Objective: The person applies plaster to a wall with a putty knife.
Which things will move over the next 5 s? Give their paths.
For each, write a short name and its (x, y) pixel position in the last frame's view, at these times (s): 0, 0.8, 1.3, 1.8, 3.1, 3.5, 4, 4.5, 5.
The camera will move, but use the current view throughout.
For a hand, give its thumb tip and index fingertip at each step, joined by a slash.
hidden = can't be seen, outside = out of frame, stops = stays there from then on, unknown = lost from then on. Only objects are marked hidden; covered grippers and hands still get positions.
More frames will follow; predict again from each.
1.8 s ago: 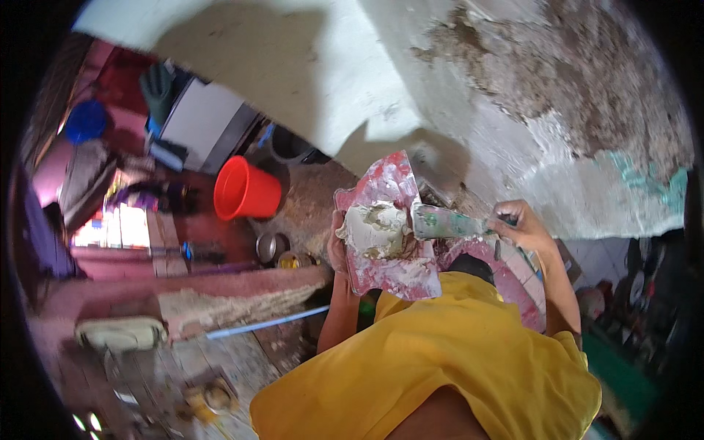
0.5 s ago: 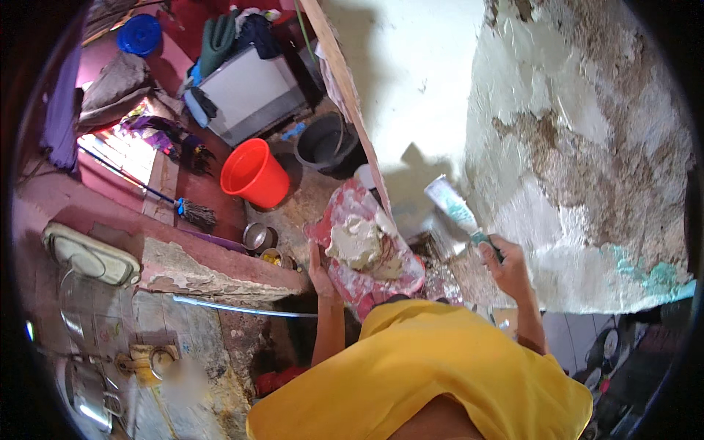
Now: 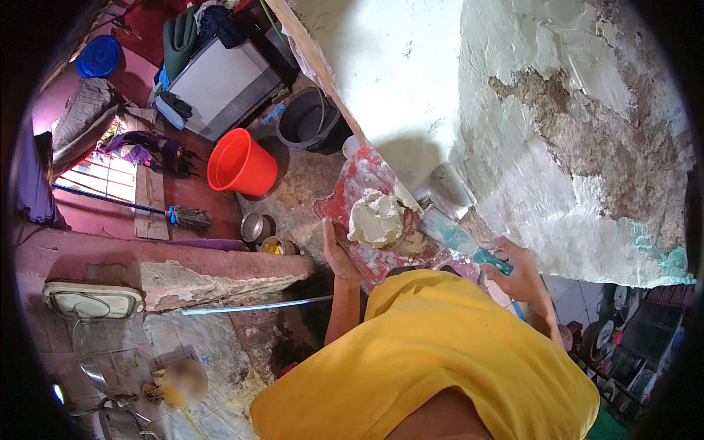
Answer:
red plaster board: (376, 218) (394, 223) (411, 219) (442, 198) (441, 193) (443, 197) (440, 198) (443, 201) (445, 201)
putty knife with teal handle: (465, 244) (466, 169) (524, 135) (526, 117) (533, 88) (493, 81) (500, 64) (519, 17) (531, 45)
left hand: (326, 225)/(340, 209) (345, 219)/(362, 206) (367, 205)/(387, 196) (400, 176)/(425, 174) (401, 172)/(425, 171) (403, 176)/(428, 175) (401, 181)/(424, 179) (404, 179)/(429, 178) (408, 180)/(433, 178)
right hand: (488, 267)/(488, 247) (480, 203)/(488, 190) (539, 163)/(550, 150) (541, 139)/(552, 130) (554, 100)/(568, 92) (511, 85)/(524, 77) (525, 69)/(538, 57) (545, 15)/(561, 3) (561, 49)/(581, 42)

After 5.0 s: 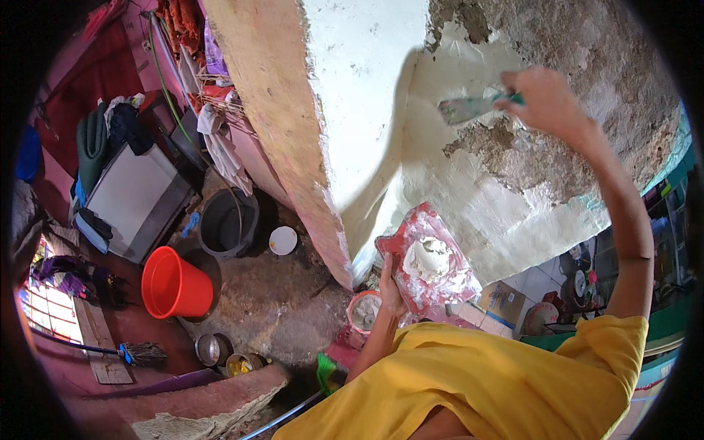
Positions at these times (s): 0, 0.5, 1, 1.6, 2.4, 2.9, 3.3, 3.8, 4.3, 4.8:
putty knife with teal handle: (482, 106) (468, 90) (500, 39) (527, 28) (509, 121) (549, 128) (531, 99) (509, 94) (514, 102) (566, 69)
right hand: (508, 104)/(520, 92) (485, 86)/(500, 67) (520, 39)/(537, 22) (545, 27)/(561, 11) (535, 130)/(547, 116) (570, 149)/(583, 138) (556, 110)/(562, 95) (535, 102)/(544, 85) (542, 111)/(549, 90) (591, 87)/(601, 65)

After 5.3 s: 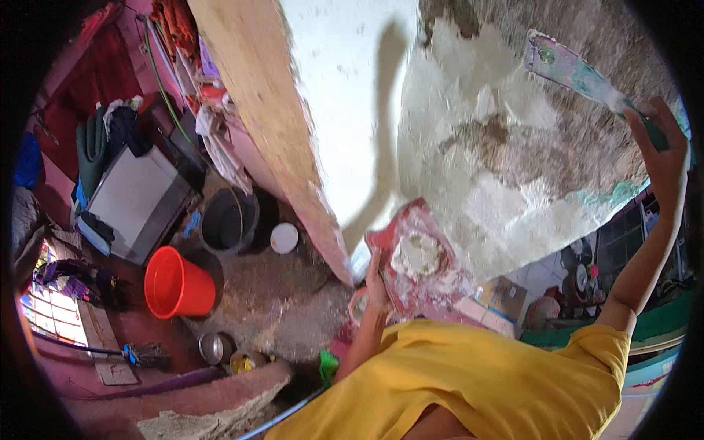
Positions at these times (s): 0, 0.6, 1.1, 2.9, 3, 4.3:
red plaster board: (417, 256) (414, 275) (414, 273) (463, 153) (464, 151) hidden
putty knife with teal handle: (600, 90) (490, 251) (481, 258) (524, 64) (521, 61) (559, 38)
left hand: (377, 251)/(390, 243) (386, 233)/(401, 235) (392, 235)/(404, 237) (395, 133)/(428, 116) (395, 130)/(429, 113) unknown
right hand: (625, 120)/(636, 99) (522, 250)/(520, 235) (518, 257)/(507, 251) (563, 81)/(567, 60) (560, 78)/(563, 55) (589, 52)/(581, 22)

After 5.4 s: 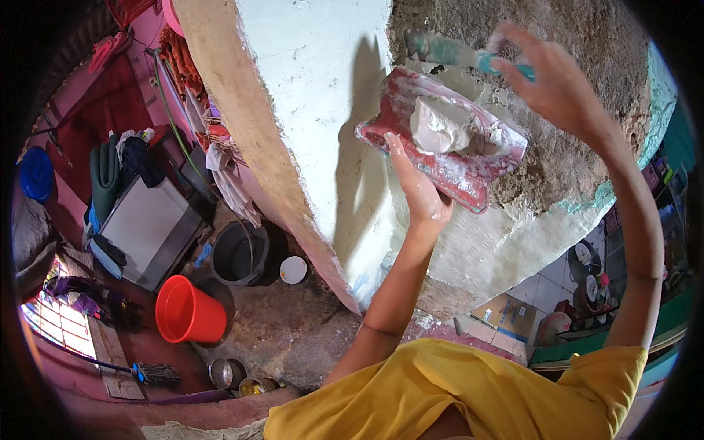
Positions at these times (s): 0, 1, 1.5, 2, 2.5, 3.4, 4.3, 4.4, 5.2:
red plaster board: (444, 135) (454, 152) (446, 161) (425, 281) (428, 281) (418, 250) (433, 163) (435, 163) (429, 154)
putty knife with teal handle: (471, 57) (466, 52) (531, 54) (515, 251) (483, 255) (491, 218) (469, 82) (467, 79) (499, 80)
left hand: (388, 138)/(416, 112) (400, 156)/(424, 132) (387, 161)/(415, 139) (395, 238)/(416, 244) (397, 242)/(421, 246) (369, 233)/(398, 222) (371, 152)/(401, 131) (371, 150)/(402, 129) (364, 140)/(401, 120)
right hand: (507, 65)/(501, 33) (496, 57)/(498, 43) (560, 65)/(555, 37) (546, 249)/(541, 233) (511, 250)/(507, 241) (521, 236)/(510, 213) (501, 90)/(492, 54) (496, 86)/(484, 50) (526, 86)/(519, 52)

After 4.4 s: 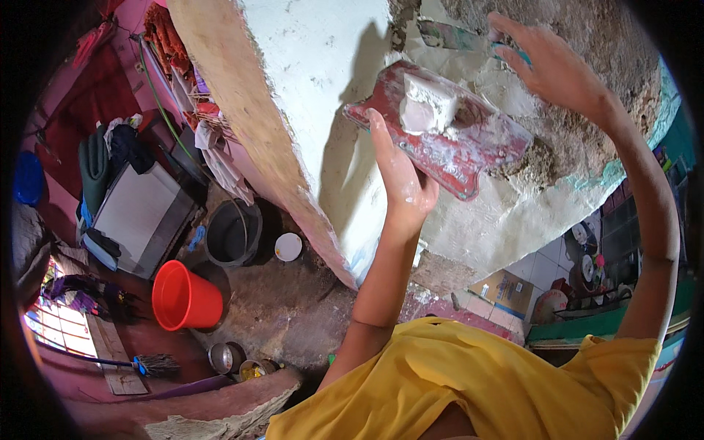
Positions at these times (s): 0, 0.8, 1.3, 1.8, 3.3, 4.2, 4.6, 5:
red plaster board: (440, 128) (434, 118) (440, 177) (399, 251) (406, 263) (423, 253) (433, 251) (438, 250)
putty knife with teal handle: (474, 42) (509, 45) (520, 138) (471, 236) (483, 74) outside outside (508, 25)
left hand: (371, 113)/(403, 92) (363, 101)/(403, 82) (366, 153)/(398, 135) (342, 242)/(355, 217) (354, 254)/(371, 244) (377, 243)/(400, 234) (385, 239)/(407, 231) (392, 235)/(415, 227)
right hand: (505, 50)/(493, 13) (538, 52)/(530, 19) (579, 143)/(560, 112) (499, 225)/(487, 223) (529, 95)/(518, 75) outside outside (553, 44)/(530, 21)

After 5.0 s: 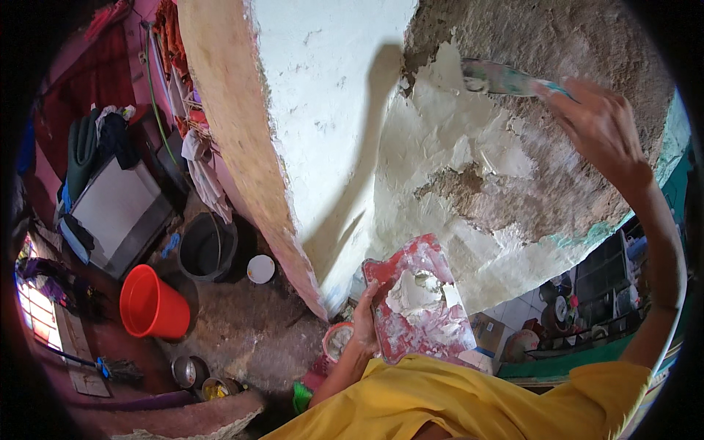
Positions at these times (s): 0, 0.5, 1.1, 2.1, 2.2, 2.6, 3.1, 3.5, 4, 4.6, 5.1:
red plaster board: (418, 299) (412, 299) (413, 295) (402, 298) (400, 298) (401, 299) (388, 302) (388, 303) (409, 301) (406, 303) (403, 301)
putty knife with teal handle: (521, 85) (517, 95) (485, 83) (487, 97) (478, 91) (496, 100) (491, 120) (475, 92) (535, 65) (518, 60) (538, 75)
right hand: (562, 109)/(545, 85) (550, 118)/(534, 97) (532, 113)/(511, 89) (532, 137)/(516, 111) (519, 130)/(503, 106) (540, 139)/(524, 112) (536, 147)/(530, 134) (512, 113)/(509, 102) (598, 117)/(591, 96) (554, 79)/(544, 58) (564, 89)/(559, 71)

